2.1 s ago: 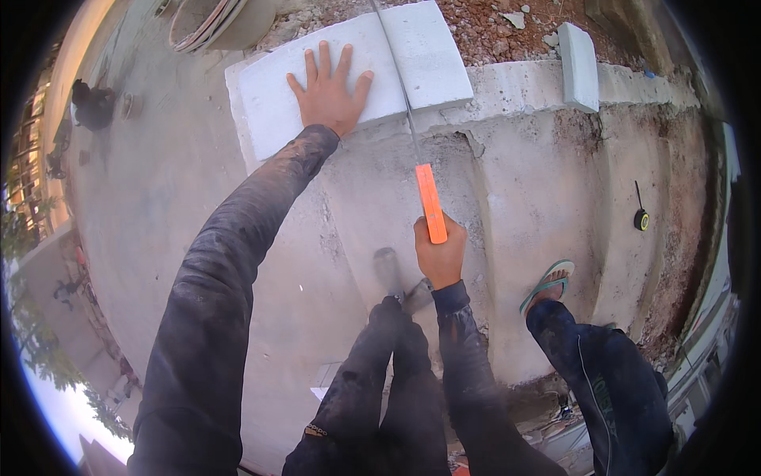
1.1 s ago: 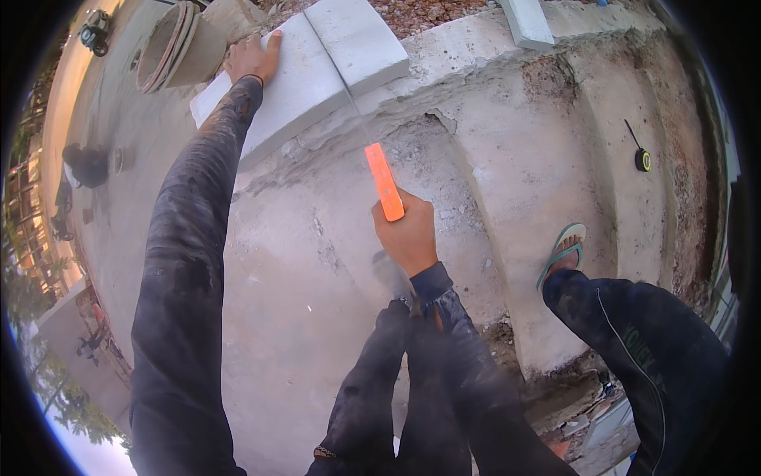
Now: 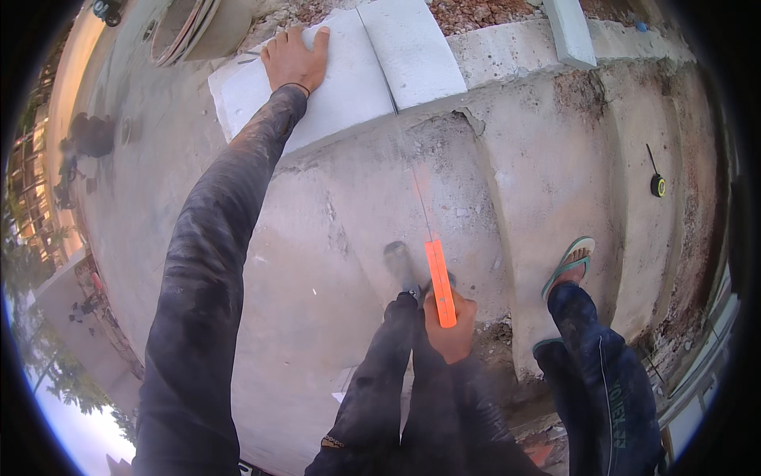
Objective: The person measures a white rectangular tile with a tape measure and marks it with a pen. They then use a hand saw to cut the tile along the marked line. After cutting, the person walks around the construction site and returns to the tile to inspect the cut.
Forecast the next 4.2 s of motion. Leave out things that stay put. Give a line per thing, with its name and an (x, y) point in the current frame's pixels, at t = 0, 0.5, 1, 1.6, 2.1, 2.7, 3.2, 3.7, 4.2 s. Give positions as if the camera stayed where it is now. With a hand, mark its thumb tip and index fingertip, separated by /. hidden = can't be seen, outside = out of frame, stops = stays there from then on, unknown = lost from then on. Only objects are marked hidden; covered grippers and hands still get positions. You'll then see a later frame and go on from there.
hand saw with orange handle: (421, 200) (415, 160) (409, 131) (410, 144) (399, 105) (425, 155) (416, 134) (402, 100) (401, 122)
large white rectangular block: (345, 71) (346, 68) (349, 69) (341, 66) (338, 66) (338, 69) (343, 70) (355, 80) (348, 88)
left hand: (325, 32)/(298, 27) (324, 31)/(296, 27) (326, 27)/(297, 25) (317, 30)/(289, 30) (316, 31)/(289, 33) (325, 35)/(299, 36) (335, 29)/(311, 29) (337, 34)/(321, 49) (342, 42)/(331, 59)
right hand: (428, 281)/(430, 289) (427, 241)/(434, 253) (420, 213)/(427, 222) (437, 243)/(443, 253) (431, 195)/(438, 205) (444, 267)/(446, 272) (437, 256)/(442, 261) (421, 212)/(424, 213) (417, 223)/(419, 225)

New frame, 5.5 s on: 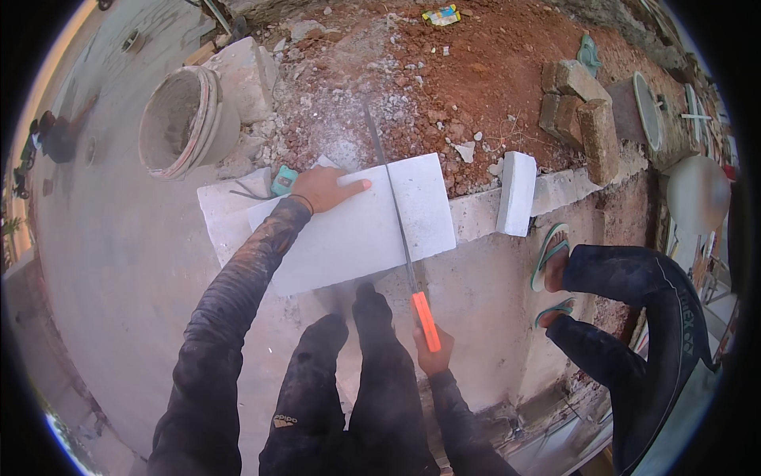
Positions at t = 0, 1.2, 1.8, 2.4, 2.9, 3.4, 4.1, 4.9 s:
hand saw with orange handle: (402, 236) (429, 241) (466, 209) (426, 223) (421, 241) (391, 171) (377, 102) (459, 196)
large white rectangular block: (357, 224) (341, 197) (329, 182) (324, 179) (324, 179) (321, 178) (320, 129) (323, 140)
left hand: (367, 189)/(340, 182) (326, 261)/(339, 194) (314, 229)/(326, 158) (315, 218)/(332, 154) (313, 224)/(332, 160) (311, 205)/(328, 150) (292, 122)/(284, 104) (297, 172)/(290, 113)
right hand: (413, 329)/(417, 334) (398, 319)/(401, 309) (402, 252)/(408, 257) (391, 253)/(397, 258) (397, 275)/(399, 272) (385, 291)/(389, 288) (360, 230)/(366, 226) (425, 260)/(431, 265)

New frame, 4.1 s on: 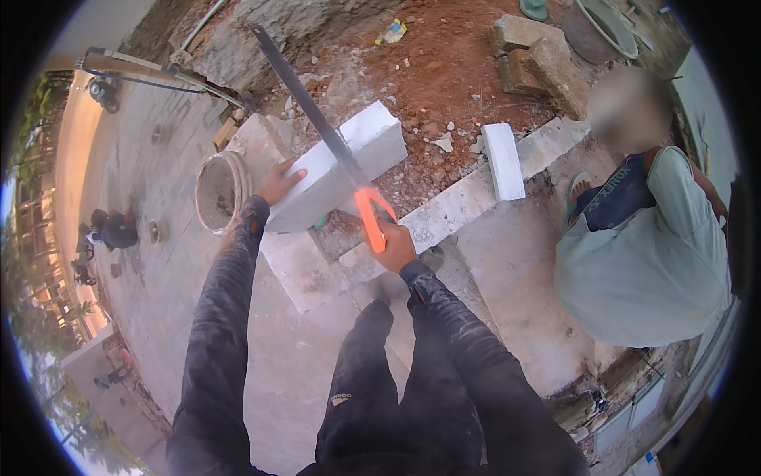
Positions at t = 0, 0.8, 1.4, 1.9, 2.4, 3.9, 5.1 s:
hand saw with orange handle: (337, 145) (448, 184) (439, 177) (437, 175) (435, 186) (440, 174) hidden
large white rectangular block: (333, 169) (335, 176) (338, 180) (339, 177) (351, 201) (371, 204) hidden
left hand: (304, 173)/(297, 161) (317, 206)/(301, 167) (321, 213)/(306, 176) (318, 207)/(304, 170) (341, 240)/(325, 202) (376, 445)/(371, 443) (259, 403)/(259, 396)
right hand: (361, 232)/(368, 229) (442, 245)/(448, 248) (426, 257)/(433, 241) (432, 267)/(438, 252) (443, 233)/(449, 226) (435, 327)/(442, 315) (175, 338)/(177, 335)

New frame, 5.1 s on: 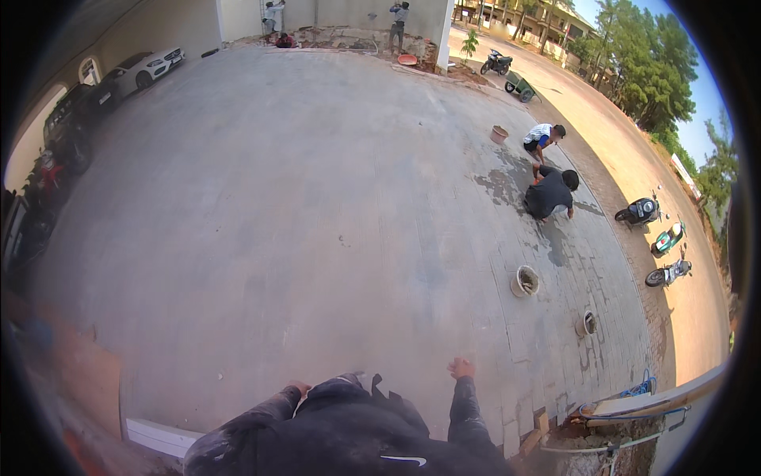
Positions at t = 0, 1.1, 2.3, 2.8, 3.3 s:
left hand: (305, 391)/(311, 385) (375, 188)/(373, 192) (382, 101)/(380, 103) (367, 90)/(367, 92) (350, 76)/(350, 79)
right hand: (457, 357)/(455, 357) (454, 181)/(454, 185) (427, 116)/(429, 120) (409, 91)/(409, 95) (371, 63)/(371, 66)

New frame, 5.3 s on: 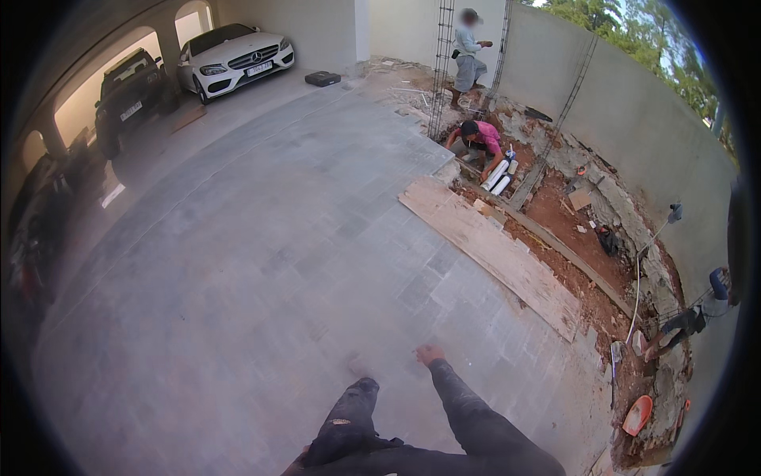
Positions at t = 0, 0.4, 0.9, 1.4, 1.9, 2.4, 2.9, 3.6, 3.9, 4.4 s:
left hand: (328, 443)/(325, 442) (306, 308)/(306, 312) (313, 222)/(312, 226) (317, 169)/(316, 173) (328, 109)/(327, 113) (342, 99)/(341, 102) (351, 73)/(351, 75) (355, 78)/(354, 81) (366, 71)/(365, 74) (372, 61)/(370, 64)
right hand: (416, 350)/(416, 351) (415, 324)/(415, 325) (399, 218)/(400, 224) (381, 136)/(383, 140) (393, 135)/(394, 138) (389, 82)/(391, 85) (397, 88)/(397, 90) (407, 79)/(406, 82) (406, 78)/(412, 83) (403, 75)/(406, 79)

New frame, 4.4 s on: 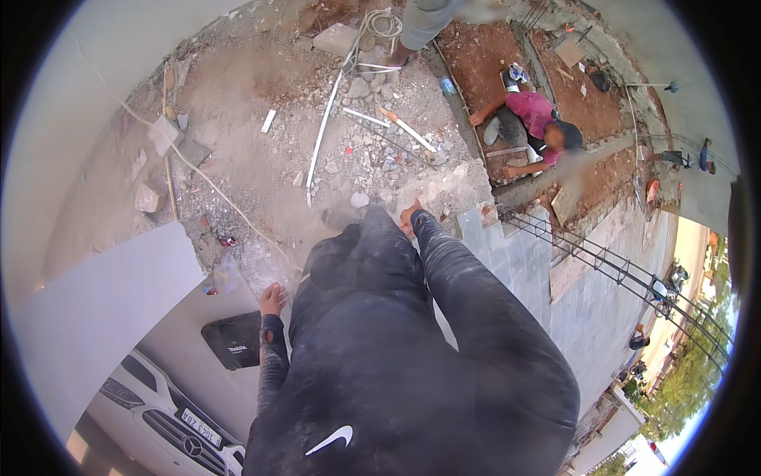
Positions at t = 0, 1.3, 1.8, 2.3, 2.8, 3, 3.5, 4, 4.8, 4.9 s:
thin metal rebar rod: (386, 139) (386, 139) (386, 139) (386, 139) (403, 185) (429, 245) (383, 356) (417, 361) hidden hidden
left hand: (277, 282)/(278, 281) (289, 257)/(288, 257) (360, 263)/(322, 248) (353, 230)/(326, 214) (352, 241)/(331, 226) (357, 234)/(344, 219) (350, 213)/(339, 208) (479, 315)/(474, 307) (565, 313)/(561, 306) (572, 314)/(568, 308)
right hand: (405, 213)/(412, 205) (401, 209)/(406, 209) (412, 212)/(422, 212) (417, 155)/(422, 146) (417, 227)/(417, 228) (423, 288)/(421, 291) (359, 360)/(358, 362) (405, 372)/(403, 371) (509, 365)/(507, 365) (520, 364)/(518, 363)

